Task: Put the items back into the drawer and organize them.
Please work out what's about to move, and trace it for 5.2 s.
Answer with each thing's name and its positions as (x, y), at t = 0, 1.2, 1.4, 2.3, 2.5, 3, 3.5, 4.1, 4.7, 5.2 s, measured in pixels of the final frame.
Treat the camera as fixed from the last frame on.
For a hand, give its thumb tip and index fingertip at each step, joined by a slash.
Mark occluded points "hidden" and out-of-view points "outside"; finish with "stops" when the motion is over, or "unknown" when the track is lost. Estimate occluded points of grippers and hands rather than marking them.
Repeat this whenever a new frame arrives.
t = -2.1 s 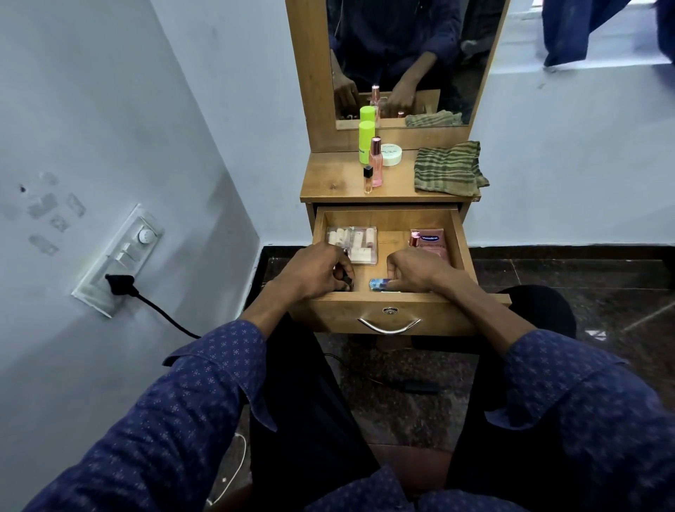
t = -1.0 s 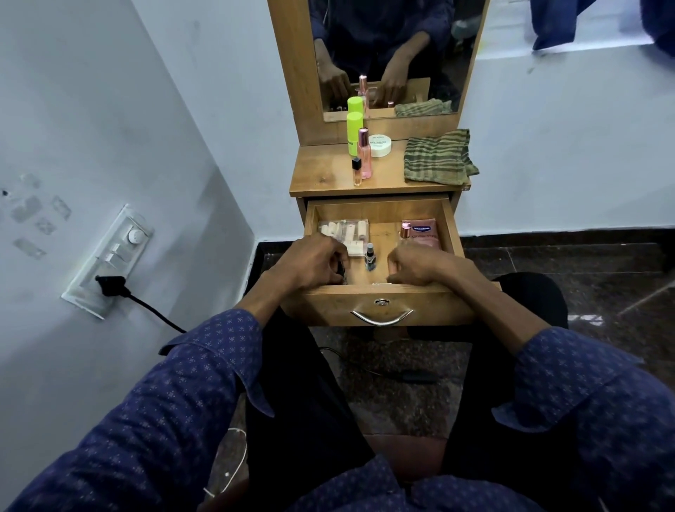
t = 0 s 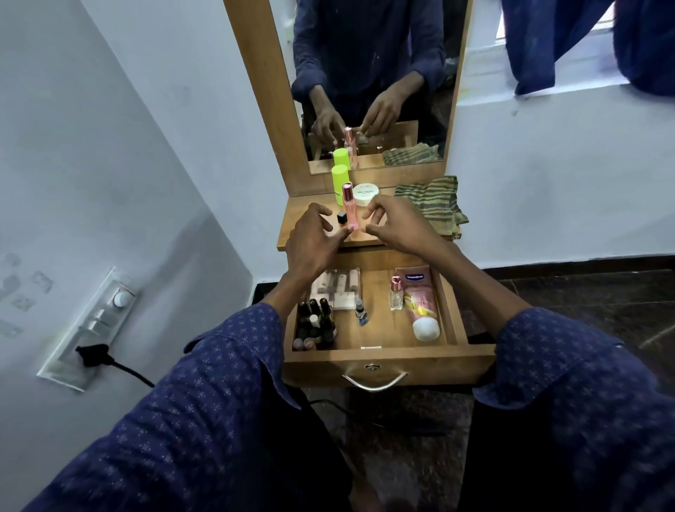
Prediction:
small amber vial with black cap: (343, 223) (349, 244) (350, 250) (366, 284) (366, 285) (361, 291) stops
tall pink perfume bottle: (350, 207) (348, 212) (355, 218) (382, 272) (380, 276) (372, 282) stops
red lip balm tube: hidden hidden (348, 199) (348, 199) (348, 199) (348, 199) (346, 199) (334, 237) (328, 338) (327, 340)
left hand: (353, 224)/(330, 213) (353, 241)/(342, 244) (353, 248)/(343, 251) (364, 291)/(364, 285) (363, 293)/(363, 286) (356, 261)/(350, 267) (339, 223)/(337, 222) (323, 268)/(325, 267) (320, 299)/(320, 293) (322, 303)/(321, 297)
right hand: (366, 227)/(367, 218) (343, 219)/(350, 199) (348, 226)/(358, 199) (381, 279)/(379, 260) (378, 282)/(374, 263) (361, 254)/(367, 241) (343, 191)/(350, 178) (336, 229)/(338, 218) (329, 341)/(331, 332) (331, 342)/(328, 342)

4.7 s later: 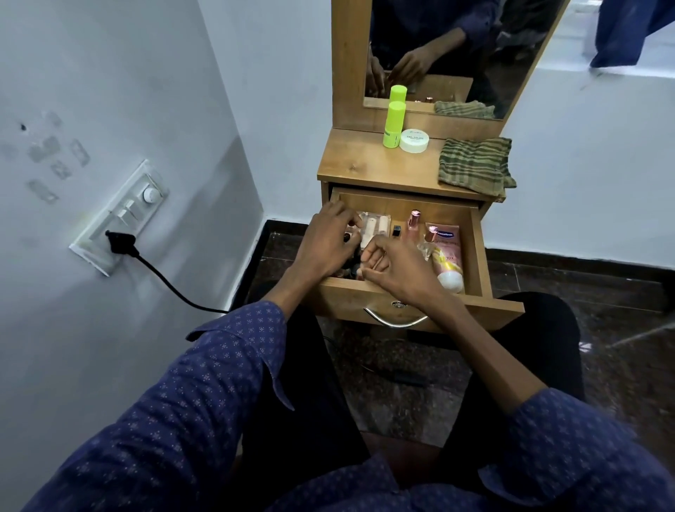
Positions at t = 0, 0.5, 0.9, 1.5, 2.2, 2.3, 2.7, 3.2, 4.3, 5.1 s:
small bottle with blue label: (389, 256) (388, 257) (388, 257) (368, 245) (365, 250) (365, 249) (365, 249) hidden hidden hidden
small amber vial with black cap: (397, 232) (397, 232) (397, 232) (397, 232) (397, 232) (397, 232) (396, 234) (386, 242) hidden hidden
left hand: (357, 232)/(357, 227) (358, 237)/(357, 231) (362, 237)/(358, 232) (359, 237)/(357, 233) (360, 239)/(358, 231) (361, 239)/(358, 230) (363, 239)/(359, 230) (366, 240)/(367, 225) (367, 240)/(367, 227) (410, 234)/(414, 205)
right hand: (362, 273)/(366, 265) (362, 275)/(360, 274) (394, 261)/(399, 245) (363, 249)/(374, 261) (376, 254)/(371, 259) (379, 254)/(372, 257) (400, 240)/(401, 223) (389, 244)/(389, 243) (381, 260)/(380, 253) (423, 253)/(434, 234)

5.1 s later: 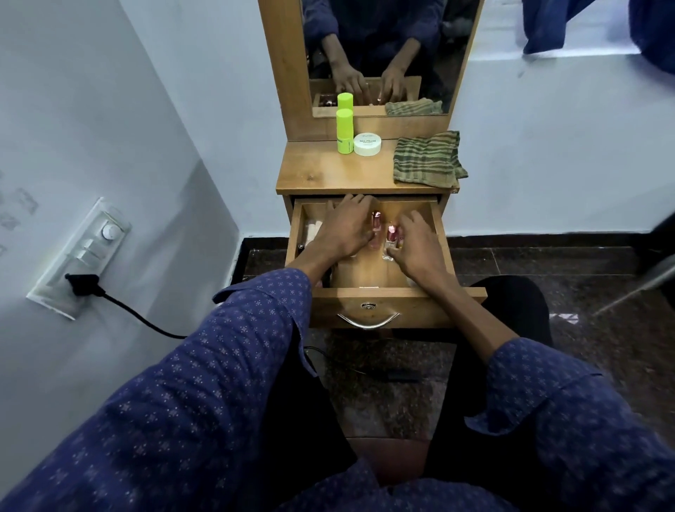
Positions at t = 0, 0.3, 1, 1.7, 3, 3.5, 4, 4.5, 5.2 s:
tall pink perfume bottle: (376, 229) (377, 228) (348, 273) (334, 275) stops
short clear bottle with pink cap: (390, 243) (390, 244) (372, 258) (347, 268) (337, 265) stops
left hand: (372, 235)/(373, 207) (373, 234)/(381, 216) (342, 282)/(355, 251) (333, 284)/(345, 234) (339, 259)/(337, 252) (339, 257)/(340, 250) (347, 214)/(342, 211) (348, 147)/(327, 127) (353, 143)/(339, 128)
right hand: (388, 252)/(396, 232) (390, 250)/(392, 236) (371, 268)/(374, 253) (356, 282)/(352, 264) (354, 284)/(348, 285) (356, 281)/(350, 274) (368, 216)/(361, 217) (368, 154)/(377, 137) (358, 155)/(374, 138)

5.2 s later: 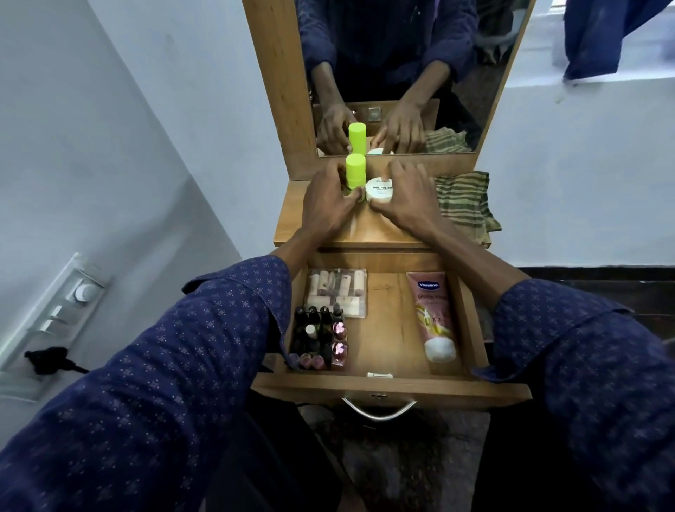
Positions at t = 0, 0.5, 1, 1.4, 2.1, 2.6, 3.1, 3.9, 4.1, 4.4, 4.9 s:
lime green bottle: (355, 177) (357, 244) (366, 318) (365, 322) (371, 333) (366, 335) (361, 332) (359, 341) stops
round white cream jar: (381, 191) (390, 256) (394, 306) (389, 310) (392, 312) (391, 313) (389, 310) (383, 289) (383, 286) (384, 286) (386, 292)
left hand: (364, 188)/(348, 171) (366, 259)/(347, 238) (369, 340)/(363, 298) (365, 338)/(368, 294) (388, 328)/(357, 308) (363, 333)/(364, 313) (365, 326)/(358, 305) (382, 316)/(367, 299) (382, 318)/(363, 305) (386, 320)/(366, 306) (384, 312)/(380, 296)
right hand: (369, 201)/(388, 181) (376, 268)/(398, 247) (381, 322)/(402, 291) (382, 327)/(397, 287) (382, 328)/(402, 295) (386, 331)/(403, 293) (386, 327)/(404, 294) (396, 300)/(391, 277) (395, 297)/(394, 273) (399, 299)/(394, 273) (391, 303)/(387, 276)

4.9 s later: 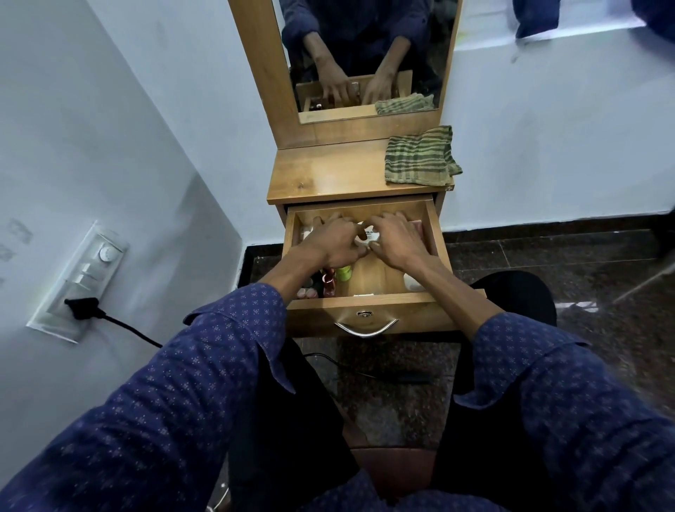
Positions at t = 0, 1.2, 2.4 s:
wooden drawer with metal handle: (364, 271) (363, 270) (359, 212)
left hand: (365, 250)/(362, 239) (371, 298)/(366, 235) (347, 200)/(334, 166)
right hand: (373, 245)/(368, 223) (381, 300)/(369, 251) (375, 203)/(359, 188)

